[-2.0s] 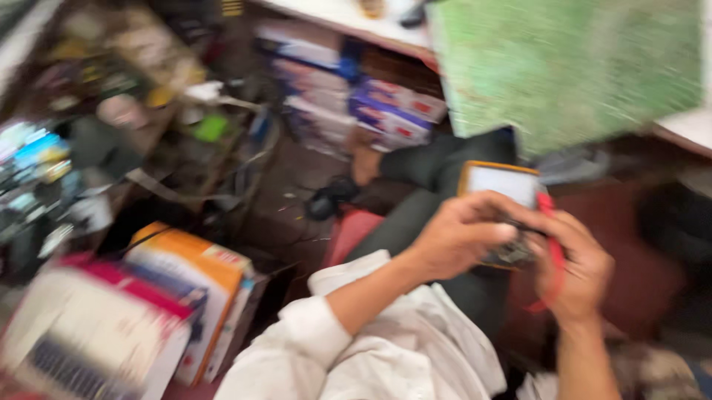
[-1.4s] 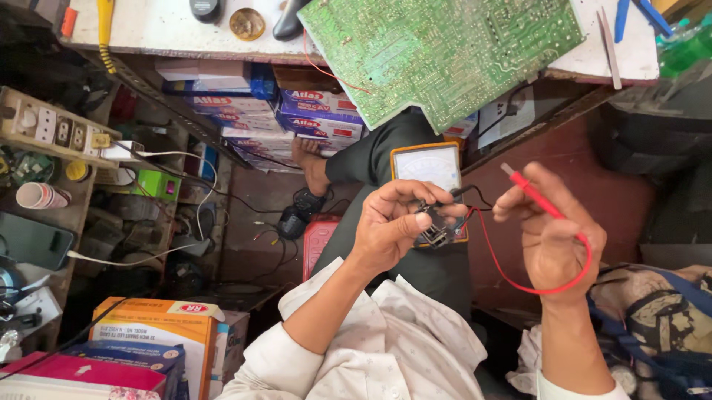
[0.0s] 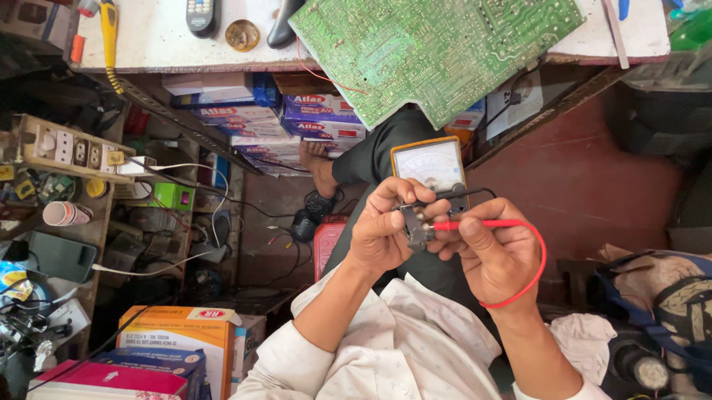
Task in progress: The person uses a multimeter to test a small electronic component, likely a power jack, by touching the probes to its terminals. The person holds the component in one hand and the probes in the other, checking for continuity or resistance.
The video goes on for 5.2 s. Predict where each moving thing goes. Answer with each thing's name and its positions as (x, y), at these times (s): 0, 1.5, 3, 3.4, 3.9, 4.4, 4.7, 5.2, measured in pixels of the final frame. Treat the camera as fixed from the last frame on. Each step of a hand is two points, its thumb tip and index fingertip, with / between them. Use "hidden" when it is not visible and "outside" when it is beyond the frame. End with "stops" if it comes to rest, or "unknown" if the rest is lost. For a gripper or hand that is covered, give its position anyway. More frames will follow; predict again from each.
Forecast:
small black power jack component: (414, 227) (412, 272) (417, 278) (411, 267) stops
red multimeter probe: (458, 224) (450, 265) (454, 267) (448, 265) (454, 260) stops
black multimeter probe: (443, 198) (440, 243) stops
left hand: (400, 215)/(406, 199) (401, 260)/(408, 245) (404, 269)/(413, 252) (398, 257)/(406, 241) (401, 260)/(409, 243) stops
right hand: (472, 222)/(467, 220) (462, 256)/(450, 259) (468, 253)/(454, 265) (463, 262)/(458, 262) (471, 251)/(454, 254) stops

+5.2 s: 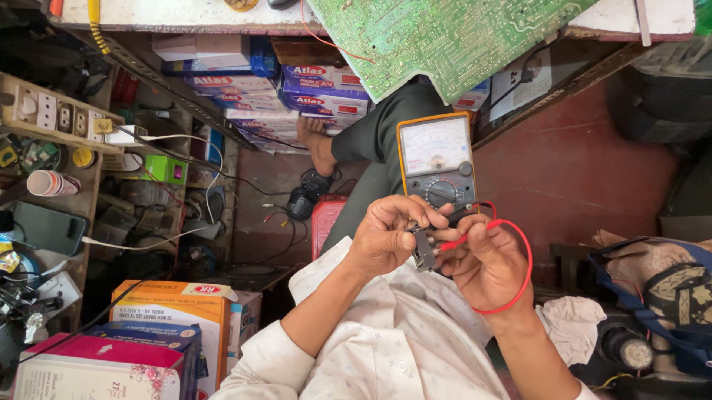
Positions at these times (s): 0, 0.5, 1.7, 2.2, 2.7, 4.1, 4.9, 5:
small black power jack component: (423, 249) (419, 248) (420, 245) (420, 243) (417, 240) (409, 187) (420, 192) (425, 195)
red multimeter probe: (463, 239) (459, 244) (460, 242) (460, 241) (555, 219) (470, 223) stops
black multimeter probe: (454, 217) (453, 219) (454, 218) (453, 218) (448, 211) (435, 223) stops
left hand: (412, 240)/(420, 222) (409, 238)/(415, 221) (409, 233)/(416, 218) (408, 234)/(415, 217) (411, 231)/(419, 214) (403, 201)/(412, 158) (422, 211)/(428, 169) (427, 216)/(434, 173)
right hand: (485, 229)/(463, 229) (478, 243)/(466, 236) (478, 240)/(465, 232) (478, 241)/(467, 232) (515, 216)/(508, 208) (436, 238)/(437, 216) stops

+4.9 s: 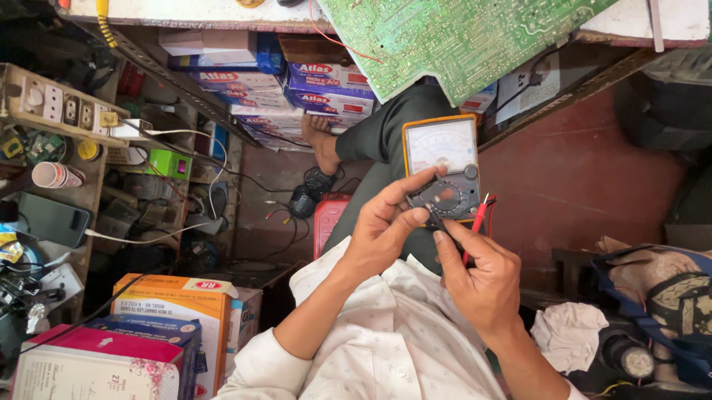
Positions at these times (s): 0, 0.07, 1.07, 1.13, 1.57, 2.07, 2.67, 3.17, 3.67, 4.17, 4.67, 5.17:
small black power jack component: (425, 194) (430, 198) (412, 195) (412, 195) (417, 203) (417, 205) (417, 212) (422, 216) (424, 218) (424, 217) (424, 218) (411, 198)
red multimeter probe: (475, 226) (475, 225) (464, 216) (468, 215) (454, 219) (451, 220) (457, 227) (462, 228) (463, 230) (462, 229) (463, 230) (460, 247)
black multimeter probe: (439, 224) (441, 225) (431, 230) (431, 230) (432, 232) (431, 234) (433, 242) (437, 246) (434, 249) (430, 248) (430, 250) (432, 232)
left hand: (426, 213)/(434, 171) (431, 218)/(439, 175) (415, 209)/(419, 173) (415, 210)/(418, 175) (423, 217)/(425, 183) (421, 220)/(423, 186) (423, 226)/(426, 191) (429, 232)/(433, 195) (431, 233)/(435, 197) (430, 232)/(435, 197) (428, 230)/(436, 197) (417, 212)/(417, 177)
right hand: (439, 236)/(442, 219) (439, 237)/(441, 220) (458, 215)/(460, 199) (458, 214)/(461, 198) (446, 215)/(446, 193) (442, 216)/(442, 199) (443, 222)/(445, 206) (443, 218)/(450, 207) (446, 215)/(453, 208) (445, 215)/(453, 208) (444, 215)/(450, 210) (430, 245)/(440, 233)

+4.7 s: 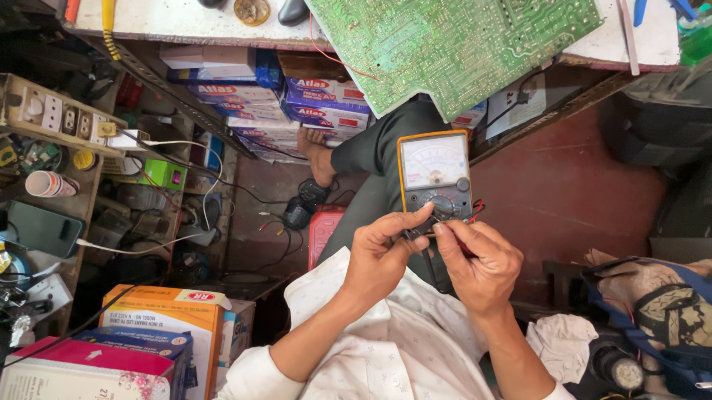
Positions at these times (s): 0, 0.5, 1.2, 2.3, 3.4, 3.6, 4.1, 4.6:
small black power jack component: (421, 228) (408, 209) (406, 198) (406, 207) (412, 218) stops
red multimeter probe: (458, 240) (456, 257) (458, 256) (465, 223) (450, 243) (452, 237) (449, 233) (454, 237)
black multimeter probe: (427, 260) (428, 242) (424, 228) (419, 239) (425, 250) (425, 250) (425, 251) (429, 241)
left hand: (424, 240)/(432, 208) (414, 223)/(413, 188) (403, 213)/(413, 181) (410, 221)/(410, 189) (418, 229)/(422, 202) (418, 228)/(420, 200) (418, 228)/(422, 200) (423, 232)/(427, 199)
right hand: (440, 226)/(446, 220) (427, 255)/(436, 243) (436, 248)/(434, 236) (466, 221)/(457, 201) (433, 223)/(435, 212) (441, 222)/(440, 210) stops

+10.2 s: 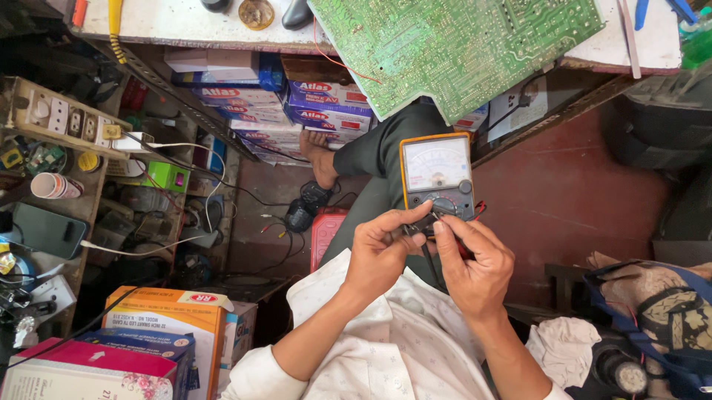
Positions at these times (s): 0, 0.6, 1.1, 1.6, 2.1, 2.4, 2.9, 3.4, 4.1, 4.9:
small black power jack component: (419, 224) (416, 222) (416, 222) (415, 223) (407, 211) (404, 204) (408, 204) (411, 206) (411, 214) (415, 220)
red multimeter probe: (457, 242) (456, 241) (455, 241) (455, 242) (455, 255) (448, 262) (448, 260) (450, 254) (458, 238) (454, 240)
black multimeter probe: (428, 257) (429, 255) (426, 256) (426, 257) (425, 240) (423, 235) (421, 237) (426, 241) (426, 250) (429, 252)
left hand: (421, 238)/(429, 206) (419, 234)/(425, 203) (419, 235)/(424, 203) (417, 235)/(423, 205) (413, 227)/(411, 193) (409, 220)/(406, 184) (411, 222)/(412, 186) (417, 228)/(418, 189) (417, 229)/(420, 197) (419, 233)/(421, 202)
right hand: (440, 224)/(445, 216) (442, 224)/(444, 215) (440, 227)/(440, 216) (439, 227)/(439, 217) (426, 253)/(443, 241) (428, 256)/(433, 242) (428, 258)/(427, 245) (433, 254)/(425, 246) (444, 226)/(450, 203) (436, 226)/(440, 211)

